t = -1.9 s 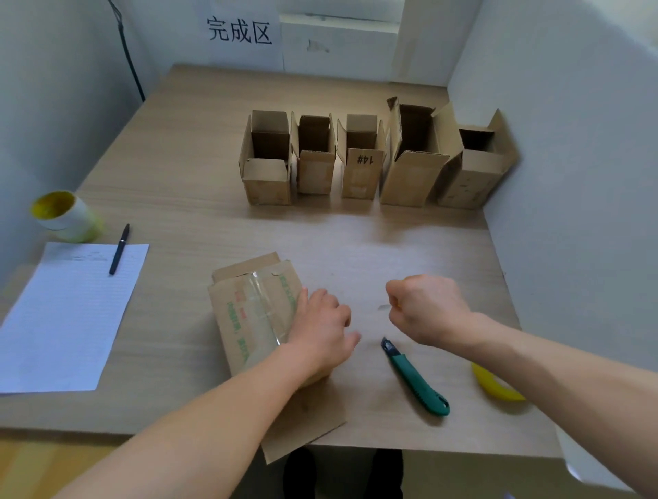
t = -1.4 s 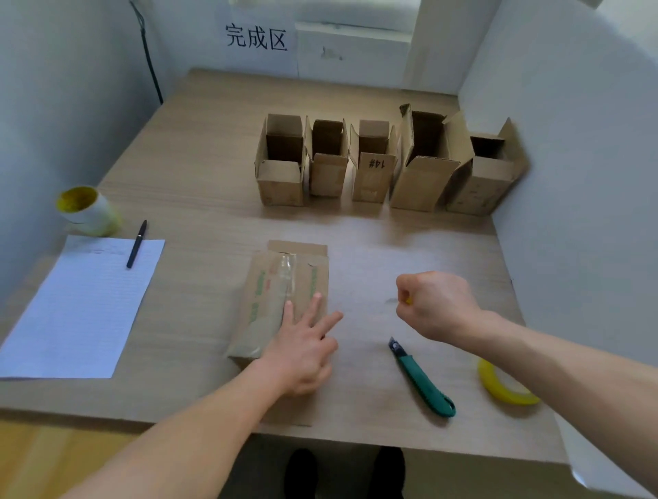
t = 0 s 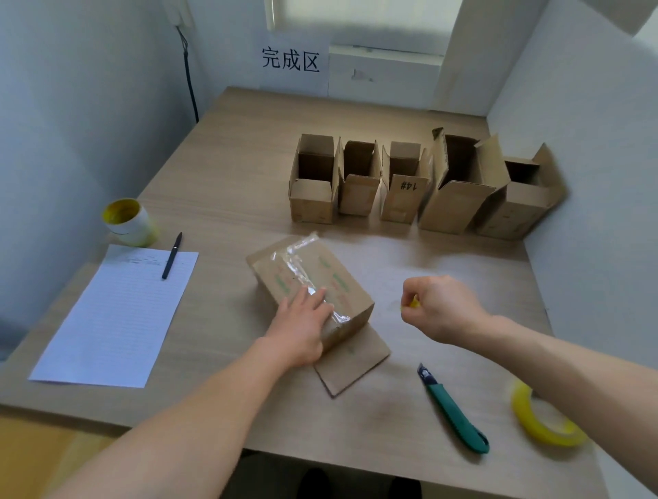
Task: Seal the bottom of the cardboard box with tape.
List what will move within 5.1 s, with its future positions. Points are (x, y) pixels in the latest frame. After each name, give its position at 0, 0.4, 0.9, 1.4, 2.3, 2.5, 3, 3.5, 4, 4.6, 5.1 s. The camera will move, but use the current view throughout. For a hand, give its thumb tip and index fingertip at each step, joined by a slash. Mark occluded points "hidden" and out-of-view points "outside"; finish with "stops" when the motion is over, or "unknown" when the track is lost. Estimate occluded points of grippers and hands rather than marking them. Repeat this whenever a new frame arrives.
cardboard box with green print: (314, 293) (315, 289) (315, 289) (315, 289) (315, 289) (315, 289) (314, 287) (313, 310) (314, 312) stops
yellowish tape roll: (426, 302) (401, 316) (376, 340) (399, 311) (392, 295) (391, 289) (387, 293) (387, 335) (392, 328) (397, 314) (403, 314)
left hand: (318, 338)/(331, 306) (378, 329)/(376, 323) (324, 319)/(326, 332) (304, 328)/(308, 339) (293, 335)/(296, 346) (294, 334)/(295, 343) (348, 328)/(341, 288) (355, 354)/(334, 334) (380, 344)/(380, 299) (382, 329)/(392, 319) (383, 332)/(389, 322)
right hand: (405, 305)/(408, 307) (376, 323)/(382, 324) (370, 330)/(349, 301) (380, 315)/(368, 297) (370, 297)/(353, 280) (367, 301)/(352, 282) (365, 309)/(348, 283) (393, 338)/(362, 309) (393, 346)/(385, 330) (389, 327)/(393, 318) (455, 425)/(457, 405)

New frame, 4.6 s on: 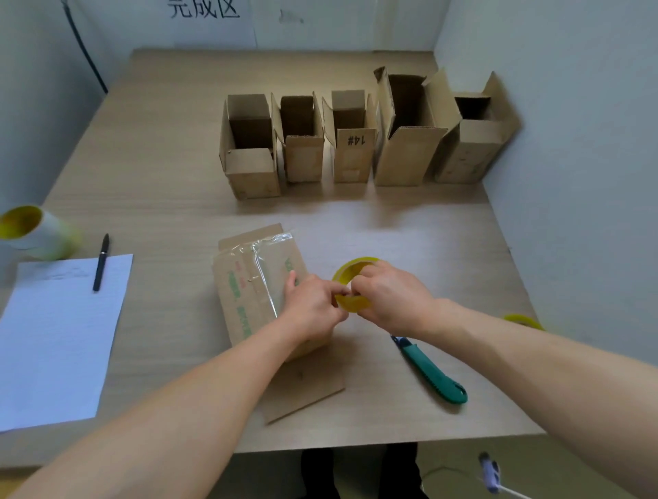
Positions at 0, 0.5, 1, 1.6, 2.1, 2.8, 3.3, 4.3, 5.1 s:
yellowish tape roll: (360, 284) (365, 281) (365, 280) (365, 280) (364, 273) (361, 282) (383, 271) (398, 318) (405, 339)
green utility knife: (431, 370) (422, 362) (393, 365) (375, 352) (381, 349) (384, 355) stops
left hand: (346, 302)/(356, 289) (348, 305)/(352, 294) (350, 311)/(352, 299) (349, 312)/(352, 301) (354, 308)/(355, 294) (342, 301)/(335, 283) (334, 320)/(319, 304) (294, 347)/(259, 304) (299, 348)/(268, 308)
right hand: (352, 300)/(356, 289) (432, 382)/(433, 363) (390, 374)/(382, 348) (375, 361)/(370, 345) (391, 363)/(386, 338) (350, 288)/(339, 277) (369, 269)/(366, 279) (393, 337)/(392, 325) (318, 339)/(297, 314)

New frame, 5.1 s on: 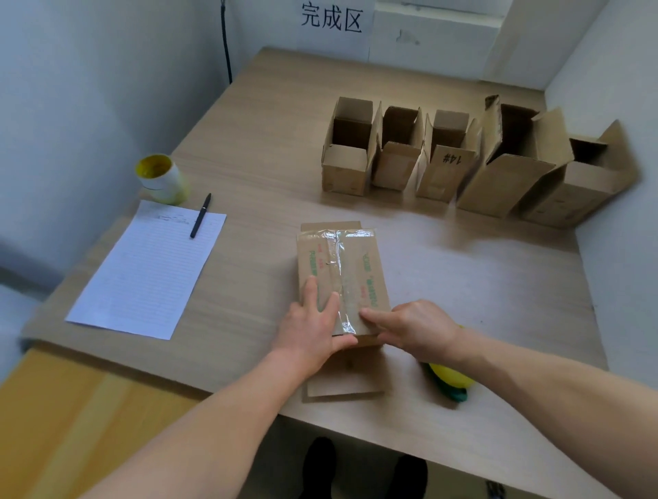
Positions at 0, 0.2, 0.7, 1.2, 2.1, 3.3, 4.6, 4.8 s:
left hand: (355, 335)/(333, 291) (353, 344)/(333, 290) (339, 347)/(330, 294) (349, 269)/(334, 229) (358, 277)/(302, 224) (335, 342)/(333, 292) (355, 270)/(343, 224) (351, 260)/(330, 225)
right hand: (374, 332)/(359, 304) (375, 335)/(356, 303) (373, 344)/(352, 314) (360, 283)/(357, 245) (356, 283)/(382, 225) (379, 341)/(355, 301) (351, 270)/(358, 224) (352, 270)/(360, 227)

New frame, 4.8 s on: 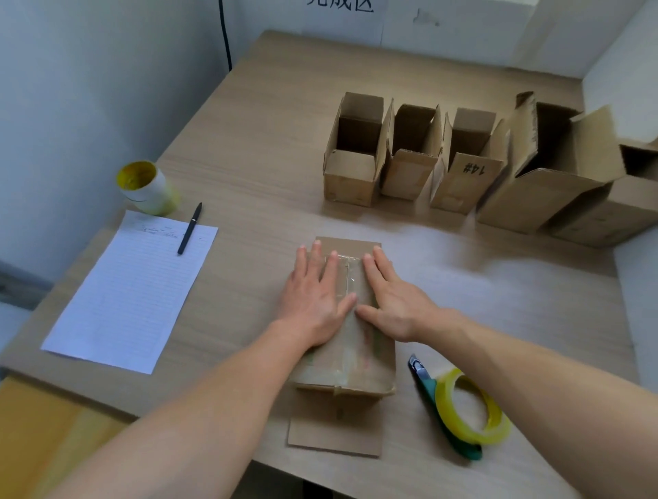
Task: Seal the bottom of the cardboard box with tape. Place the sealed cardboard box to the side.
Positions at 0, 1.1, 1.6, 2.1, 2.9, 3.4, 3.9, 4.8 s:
cardboard box with green print: (345, 327) (349, 242) (346, 303) (375, 270) (645, 304) (657, 295) outside hidden
left hand: (356, 292)/(333, 249) (231, 138)/(275, 189) (353, 362)/(312, 284) (339, 303)/(353, 246) (573, 318)/(568, 265) (606, 312)/(578, 268) (586, 249)/(557, 210) outside
right hand: (356, 305)/(367, 252) (471, 170)/(423, 228) (348, 356)/(378, 303) (383, 309)/(414, 261) outside outside (652, 252)/outside outside/(94, 377)

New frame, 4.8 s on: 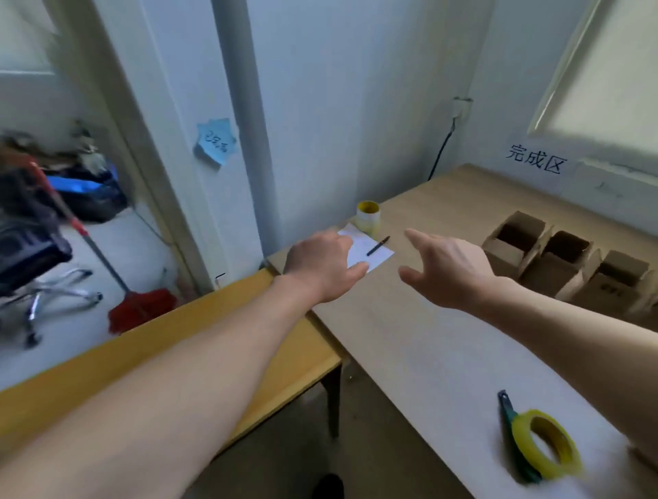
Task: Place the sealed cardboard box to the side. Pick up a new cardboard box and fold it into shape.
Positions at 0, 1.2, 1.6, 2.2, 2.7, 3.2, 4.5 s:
left hand: (364, 261)/(345, 253) outside outside outside outside outside outside
right hand: (398, 262)/(406, 232) outside outside outside outside outside outside

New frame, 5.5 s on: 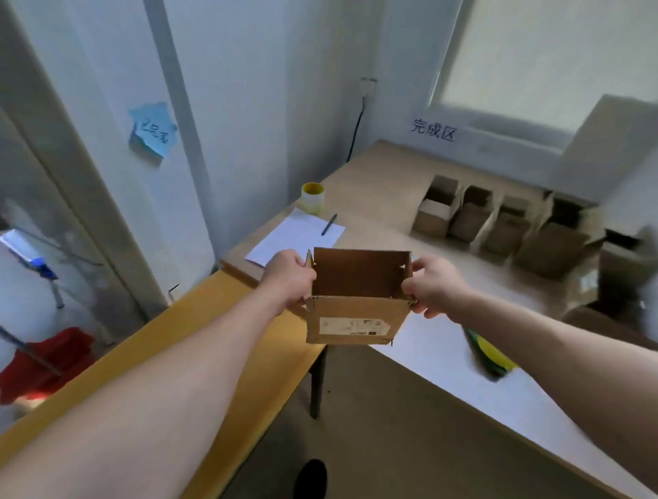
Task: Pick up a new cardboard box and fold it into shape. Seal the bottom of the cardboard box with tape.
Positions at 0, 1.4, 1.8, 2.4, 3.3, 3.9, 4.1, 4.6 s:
yellowish tape roll: (496, 352) (496, 352) (496, 352) (507, 360) (462, 302) (462, 302) (461, 308) (448, 297)
small cardboard box marked 10: (359, 296) (433, 297) (433, 297) (441, 295) (445, 294) (439, 287) stops
left hand: (309, 272)/(306, 272) (417, 294)/(408, 282) (451, 307)/(442, 296) (453, 305)/(440, 300) (438, 274)/(443, 266) (448, 269)/(450, 269) (447, 270)/(454, 273) (431, 263)/(435, 264)
right hand: (411, 285)/(407, 274) (452, 322)/(454, 294) (451, 321)/(456, 295) (537, 376)/(517, 373) (490, 289)/(489, 277) (480, 286)/(482, 276) (480, 285)/(482, 275) (457, 285)/(463, 263)

